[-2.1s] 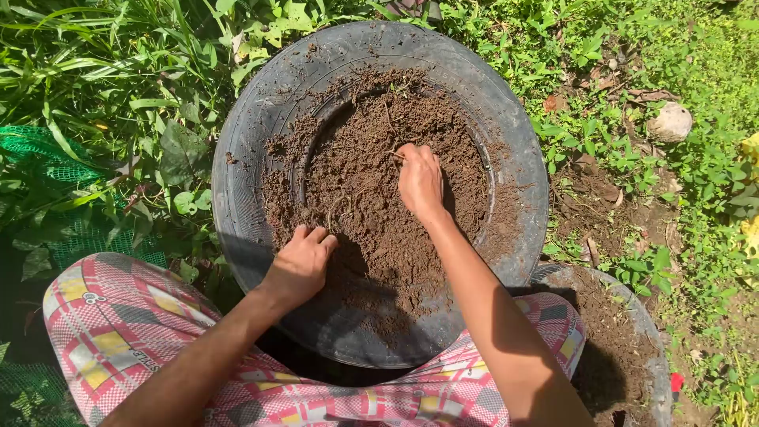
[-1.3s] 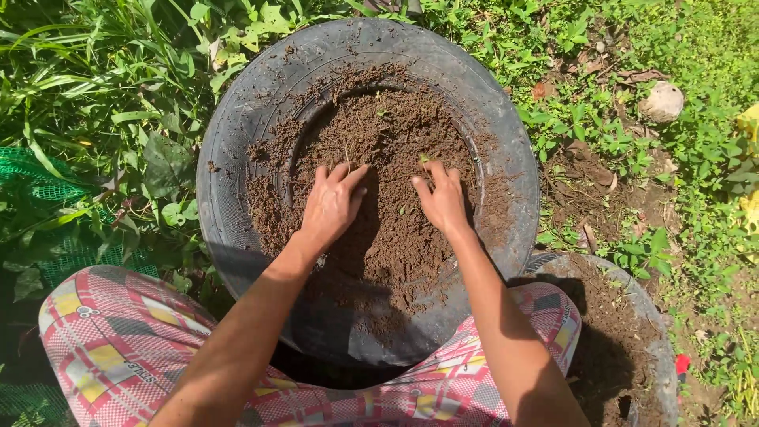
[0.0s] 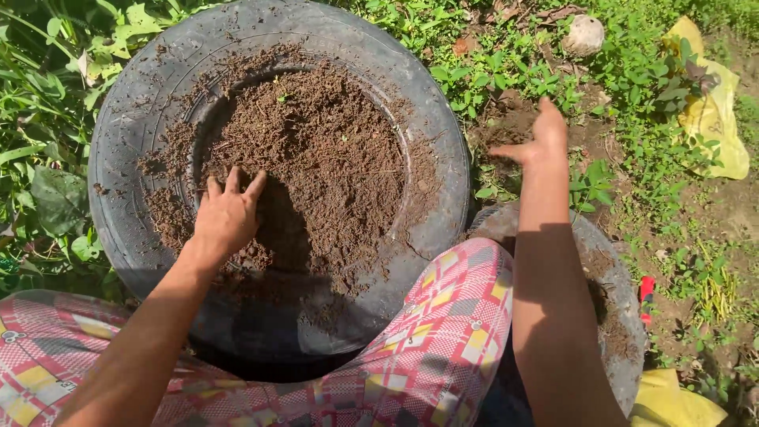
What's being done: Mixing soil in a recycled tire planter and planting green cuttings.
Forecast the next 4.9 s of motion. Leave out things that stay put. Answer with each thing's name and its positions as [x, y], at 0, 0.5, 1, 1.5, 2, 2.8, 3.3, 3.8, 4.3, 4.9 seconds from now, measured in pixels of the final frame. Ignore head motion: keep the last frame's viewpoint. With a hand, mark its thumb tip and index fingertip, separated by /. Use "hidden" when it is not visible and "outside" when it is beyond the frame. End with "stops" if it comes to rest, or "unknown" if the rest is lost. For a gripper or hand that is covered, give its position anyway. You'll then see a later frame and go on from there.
clump of roots and plant debris: hidden hidden hidden hidden hidden hidden [365, 155] [343, 175] [323, 173] [390, 198]
left hand: [265, 216]/[256, 163] [280, 186]/[286, 177] [292, 130]/[289, 116] [227, 175]/[233, 144] [250, 205]/[253, 200] [296, 234]/[294, 228] [353, 152]/[355, 145] [331, 181]/[331, 177] [306, 174]/[305, 171] [380, 204]/[377, 201]
right hand: [539, 103]/[531, 108] [291, 242]/[310, 200] [351, 154]/[352, 152] [264, 118]/[276, 95] [257, 104]/[260, 98] [369, 212]/[371, 190] [359, 212]/[355, 206] [415, 154]/[419, 156] [425, 179]/[426, 177] [388, 205]/[387, 188]

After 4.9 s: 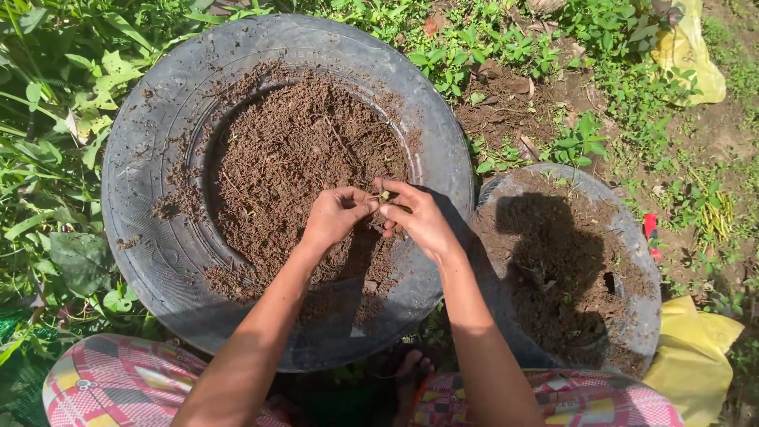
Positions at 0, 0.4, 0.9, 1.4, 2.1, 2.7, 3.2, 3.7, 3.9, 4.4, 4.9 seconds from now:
clump of roots and plant debris: [382, 198] [376, 175] [425, 165] [410, 167] [392, 168] hidden hidden hidden hidden [424, 238] [388, 213]
left hand: [373, 206]/[370, 203] [350, 191]/[352, 166] [357, 187]/[356, 174] [302, 208]/[311, 205] [322, 249]/[334, 235] [342, 264]/[347, 232] [298, 264]/[281, 203] [355, 127]/[334, 89] [390, 188]/[390, 168] [382, 185]/[391, 170] [342, 159]/[348, 157]
right hand: [382, 206]/[377, 189] [384, 162]/[386, 159] [432, 148]/[436, 141] [343, 151]/[336, 127] [391, 173]/[381, 163] [371, 208]/[362, 199] [384, 243]/[377, 235] [408, 240]/[402, 228] [411, 247]/[406, 236] [420, 238]/[416, 227] [404, 190]/[395, 175]

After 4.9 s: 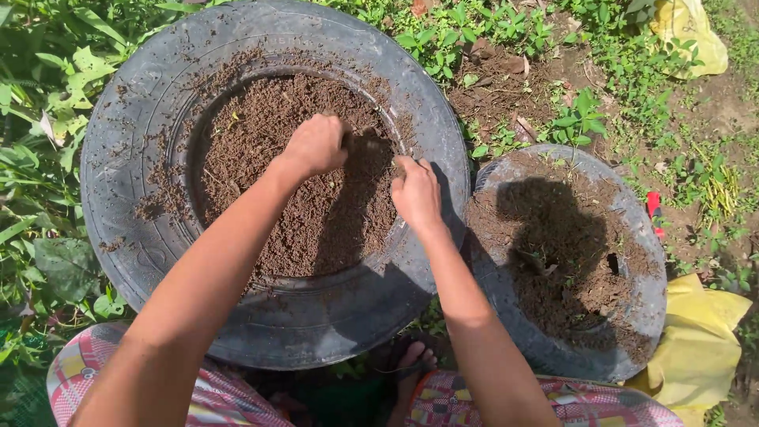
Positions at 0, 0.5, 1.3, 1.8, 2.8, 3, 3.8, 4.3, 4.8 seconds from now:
clump of roots and plant debris: [391, 199] [353, 174] [307, 185] [278, 191] [282, 155] [257, 183] [357, 161] [382, 151] [336, 124]
left hand: [341, 146]/[347, 143] [300, 159]/[302, 160] [198, 217]/[201, 214] [179, 162]/[168, 146] [210, 178]/[201, 180] [248, 175]/[224, 150] [306, 233]/[319, 230] [318, 175]/[325, 170] [217, 187]/[207, 185]
right hand: [406, 175]/[396, 160] [355, 163]/[349, 160] [189, 144]/[177, 133] [264, 173]/[262, 166] [282, 159]/[264, 138] [248, 201]/[224, 161] [352, 170]/[346, 165] [360, 152]/[366, 153] [320, 133]/[324, 128]

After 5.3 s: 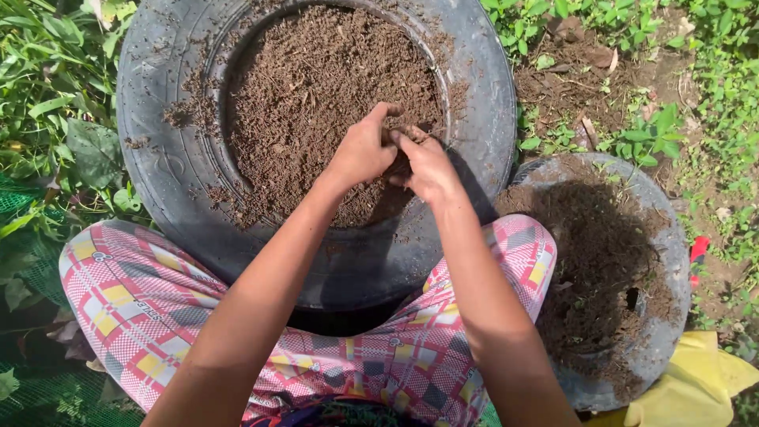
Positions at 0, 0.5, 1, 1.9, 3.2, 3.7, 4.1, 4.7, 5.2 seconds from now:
small dry leaf with thin stem: hidden hidden hidden hidden hidden hidden [383, 143] [325, 116] [325, 116]
left hand: [393, 144]/[395, 112] [387, 176]/[407, 150] [328, 152]/[328, 119] [363, 132]/[345, 127] [317, 144]/[327, 136] [330, 160]/[344, 155] [371, 150]/[377, 133] [503, 198]/[497, 174] [481, 218]/[476, 190]
right hand: [399, 131]/[394, 127] [542, 48]/[553, 36] [356, 155]/[363, 121] [370, 122]/[383, 122] [390, 111]/[386, 103] [417, 161]/[412, 143] [407, 166]/[405, 135] [622, 157]/[649, 140] [514, 174]/[511, 164]

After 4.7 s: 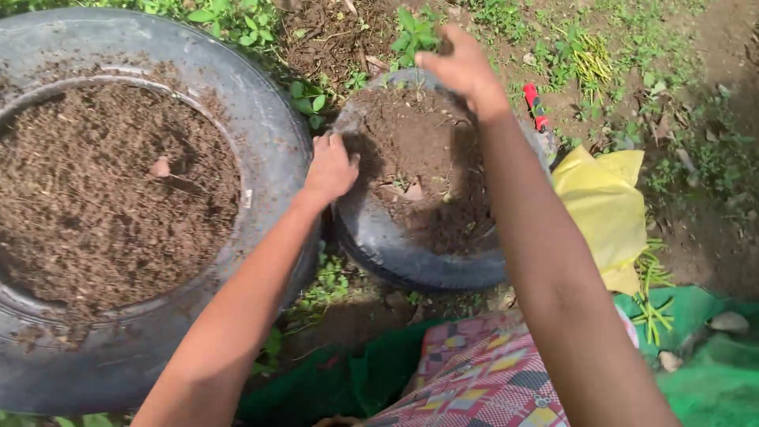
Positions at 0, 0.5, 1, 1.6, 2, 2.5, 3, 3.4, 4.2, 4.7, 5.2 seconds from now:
large flat brown dead leaf: [412, 191] [412, 191] [412, 191] [412, 191] [412, 191] [412, 191] [412, 191] [412, 191] [412, 191] [432, 185] [429, 164]
handful of green weed sprigs: hidden hidden hidden hidden hidden hidden hidden hidden hidden [448, 177] [479, 180]
left hand: [358, 156]/[339, 137] [339, 193]/[314, 170] [271, 213]/[281, 229] [321, 238]/[317, 243] [421, 207]/[399, 183] [407, 200]/[393, 150] [406, 195]/[398, 171] [419, 144]/[424, 112] [404, 163]/[415, 145] [398, 219]/[407, 197] [393, 192]/[396, 178]
right hand: [417, 58]/[432, 28] [342, 132]/[336, 124] [240, 166]/[264, 157] [351, 222]/[328, 216] [438, 184]/[410, 172] [436, 199]/[416, 158] [418, 199]/[429, 173] [468, 157]/[464, 138] [465, 141]/[459, 137] [446, 182]/[445, 173] [470, 193]/[474, 184]

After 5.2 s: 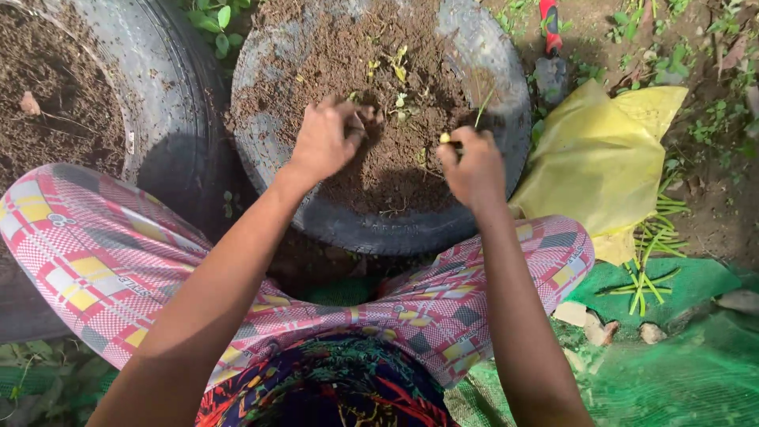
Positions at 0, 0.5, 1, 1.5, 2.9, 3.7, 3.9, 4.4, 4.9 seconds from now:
large flat brown dead leaf: [359, 116] [358, 107] [405, 103] outside hidden hidden hidden hidden hidden
handful of green weed sprigs: [457, 134] [439, 107] [412, 83] outside hidden hidden hidden hidden hidden
left hand: [350, 131]/[357, 114] [332, 118]/[348, 94] [383, 93]/[393, 109] [312, 46]/[317, 54] [401, 266]/[402, 191] [375, 180]/[382, 104] [364, 185]/[359, 127] [333, 95]/[298, 58] [399, 155]/[350, 115]
right hand: [441, 149]/[450, 138] [460, 111]/[456, 94] [386, 128]/[406, 89] outside [411, 250]/[435, 182] [426, 138]/[413, 95] [404, 158]/[429, 128] [459, 131]/[462, 107] [413, 118]/[427, 118]

